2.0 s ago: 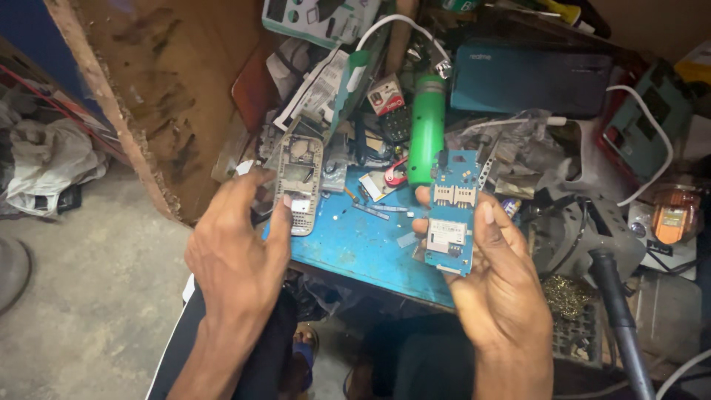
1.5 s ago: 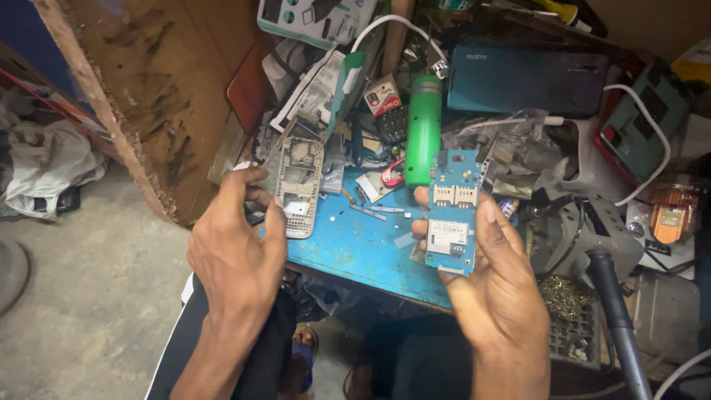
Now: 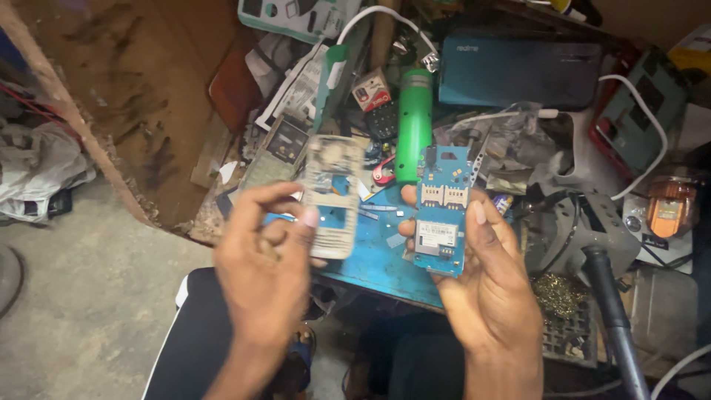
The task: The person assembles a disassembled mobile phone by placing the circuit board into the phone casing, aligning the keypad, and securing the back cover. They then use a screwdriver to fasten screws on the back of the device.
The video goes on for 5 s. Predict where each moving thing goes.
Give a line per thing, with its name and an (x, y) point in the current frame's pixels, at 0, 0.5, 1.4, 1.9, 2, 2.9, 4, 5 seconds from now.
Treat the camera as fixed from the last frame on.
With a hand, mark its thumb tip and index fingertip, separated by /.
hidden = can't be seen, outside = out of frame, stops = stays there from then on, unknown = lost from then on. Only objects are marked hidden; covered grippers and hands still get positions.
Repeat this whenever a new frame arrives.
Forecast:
beige phone casing: (332, 197) (382, 216) (376, 225) (389, 230) (395, 232) (373, 212) (365, 220) (371, 224)
blue circuit board with screen: (442, 210) (438, 210) (418, 213) (427, 214) (433, 212) (404, 209) (384, 212) (373, 222)
left hand: (312, 215)/(295, 188) (375, 238)/(362, 190) (399, 243)/(357, 188) (410, 249)/(373, 191) (411, 251)/(376, 191) (385, 232)/(355, 172) (370, 234)/(348, 160) (342, 214)/(340, 165)
right hand: (481, 205)/(443, 183) (469, 204)/(443, 187) (445, 210)/(421, 197) (455, 208)/(437, 195) (460, 208)/(438, 193) (413, 211)/(410, 188) (381, 229)/(391, 198) (406, 218)/(401, 185)

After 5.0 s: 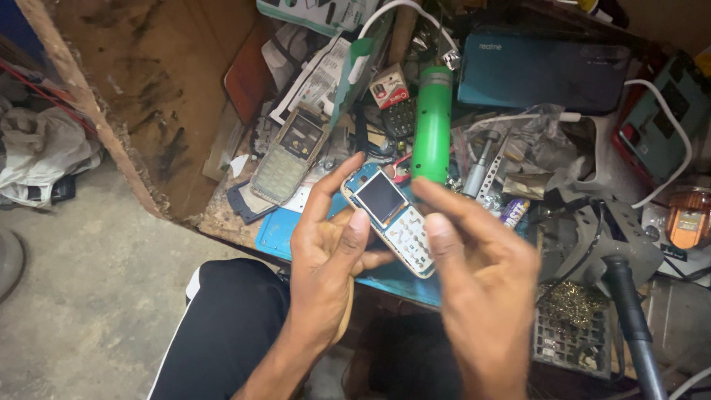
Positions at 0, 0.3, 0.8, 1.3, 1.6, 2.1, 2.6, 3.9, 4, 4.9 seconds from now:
beige phone casing: (390, 222) (392, 223) (373, 212) (372, 211) (374, 211) (377, 211) (376, 216) (399, 244) (399, 245) (402, 235)
blue circuit board with screen: (392, 220) (394, 221) (374, 210) (373, 210) (375, 209) (379, 210) (377, 214) (400, 242) (400, 242) (405, 233)
left hand: (363, 211)/(358, 160) (357, 208)/(359, 158) (340, 198)/(336, 148) (345, 200)/(336, 147) (355, 204)/(337, 143) (384, 234)/(342, 144) (381, 238)/(348, 147) (354, 213)/(353, 183) (355, 214)/(352, 182) (348, 212)/(365, 177)
right hand: (429, 217)/(424, 183) (448, 217)/(439, 192) (437, 229)/(425, 214) (425, 236)/(421, 215) (428, 234)/(424, 214) (412, 241)/(418, 214) (408, 246)/(416, 220) (424, 249)/(417, 228) (424, 248)/(418, 227) (444, 244)/(437, 217)

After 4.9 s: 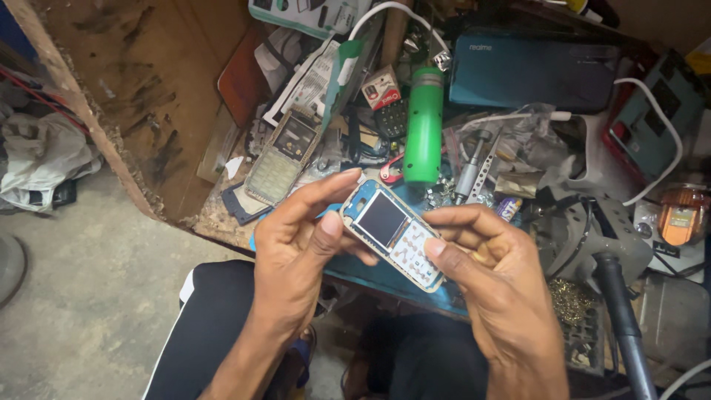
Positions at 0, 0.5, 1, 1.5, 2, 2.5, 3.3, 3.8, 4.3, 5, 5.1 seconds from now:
beige phone casing: (392, 238) (389, 251) (392, 228) (400, 222) (403, 227) (388, 243) (390, 248) (421, 255) (396, 264) (382, 263) (381, 262)
blue circuit board with screen: (394, 236) (392, 241) (394, 229) (403, 224) (398, 227) (391, 231) (412, 249) (422, 257) (397, 267) (382, 265) (381, 264)
left hand: (336, 215)/(355, 181) (335, 225)/(341, 207) (321, 198)/(333, 196) (332, 200)/(343, 192) (327, 205)/(341, 200) (331, 219)/(346, 185) (368, 237)/(374, 219) (381, 255)/(381, 225) (369, 265)/(376, 240) (358, 259)/(363, 231) (355, 258)/(361, 227)
right hand: (434, 246)/(428, 219) (431, 241)/(416, 241) (440, 229)/(414, 242) (451, 223)/(423, 235) (439, 253)/(429, 234) (428, 279)/(423, 232) (407, 273)/(405, 242) (442, 252)/(434, 234) (417, 263)/(412, 242) (398, 258)/(395, 228) (395, 257)/(395, 227)

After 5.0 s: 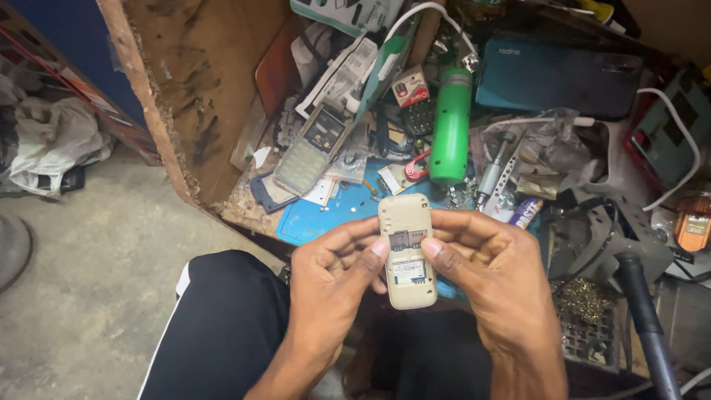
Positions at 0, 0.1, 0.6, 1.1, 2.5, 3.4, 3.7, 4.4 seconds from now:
beige phone casing: (408, 251) (407, 250) (405, 248) (408, 252) (411, 253) (363, 229) (377, 243) (386, 252)
blue circuit board with screen: (408, 253) (407, 252) (405, 252) (408, 254) (411, 255) (365, 226) (377, 239) (389, 246)
left hand: (386, 246)/(389, 220) (384, 244)/(388, 216) (384, 246)/(389, 220) (384, 246)/(391, 219) (383, 242)/(393, 225) (307, 206)/(367, 164) (316, 210)/(377, 176) (336, 213)/(388, 176)
right hand: (425, 247)/(421, 219) (423, 245)/(421, 217) (424, 249)/(425, 221) (427, 248)/(424, 219) (431, 244)/(428, 203) (376, 248)/(378, 216) (380, 242)/(384, 210) (380, 237)/(391, 196)

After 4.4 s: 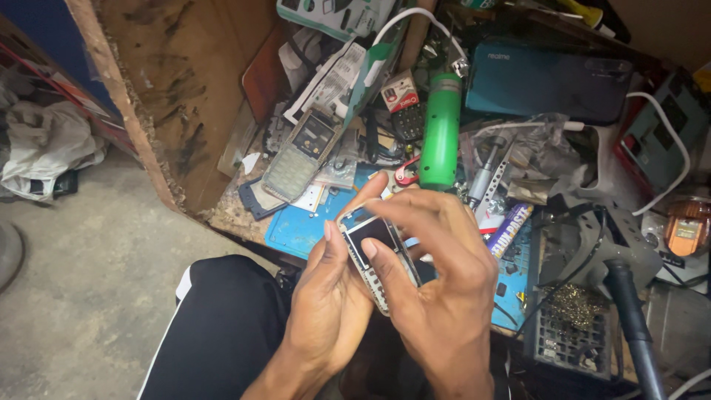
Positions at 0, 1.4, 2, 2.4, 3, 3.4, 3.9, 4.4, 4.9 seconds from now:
beige phone casing: (375, 259) (392, 262) (403, 255) (407, 261) (409, 259) (411, 259) (413, 261) stops
blue circuit board with screen: (378, 253) (392, 260) (406, 250) (407, 255) (409, 262) (411, 262) (413, 264) stops
left hand: (324, 220)/(378, 181) (381, 249)/(387, 212) (382, 248)/(387, 207) (404, 254)/(385, 212) (395, 251)/(389, 217) (396, 253)/(389, 217) (396, 254)/(391, 219) (396, 252)/(382, 218) (398, 254)/(390, 224)
right hand: (369, 244)/(379, 203) (391, 243)/(410, 225) (410, 233)/(417, 204) (401, 252)/(395, 225) (423, 247)/(407, 225) (423, 247)/(426, 215) (426, 247)/(422, 223) (430, 244)/(425, 221) (431, 242)/(424, 219)

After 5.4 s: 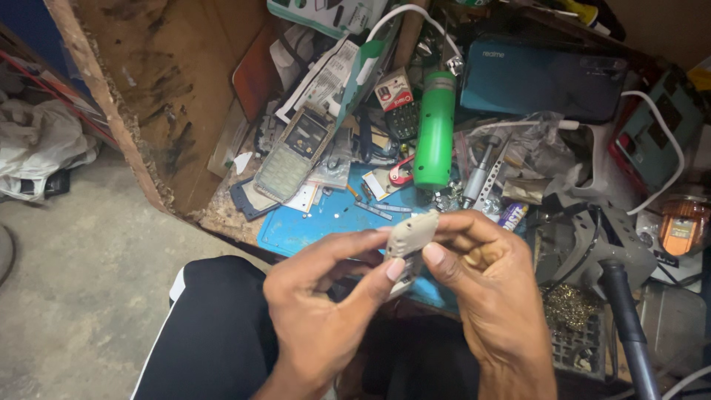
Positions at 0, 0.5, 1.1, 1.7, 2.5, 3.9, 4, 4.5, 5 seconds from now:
beige phone casing: (407, 251) (409, 258) (406, 260) (415, 253) (402, 257) (402, 266) stops
blue circuit board with screen: (412, 263) (414, 255) (410, 255) (419, 248) (401, 260) (402, 267) stops
left hand: (396, 267)/(384, 234) (428, 300)/(426, 280) (430, 300)/(436, 275) (427, 285)/(428, 263) (378, 245)/(380, 210) (378, 241)/(369, 205) (379, 244)/(369, 207) stops
right hand: (426, 248)/(422, 227) (422, 262)/(420, 221) (423, 270)/(416, 222) (417, 263)/(406, 223) (418, 248)/(419, 219) (428, 235)/(418, 210) stops

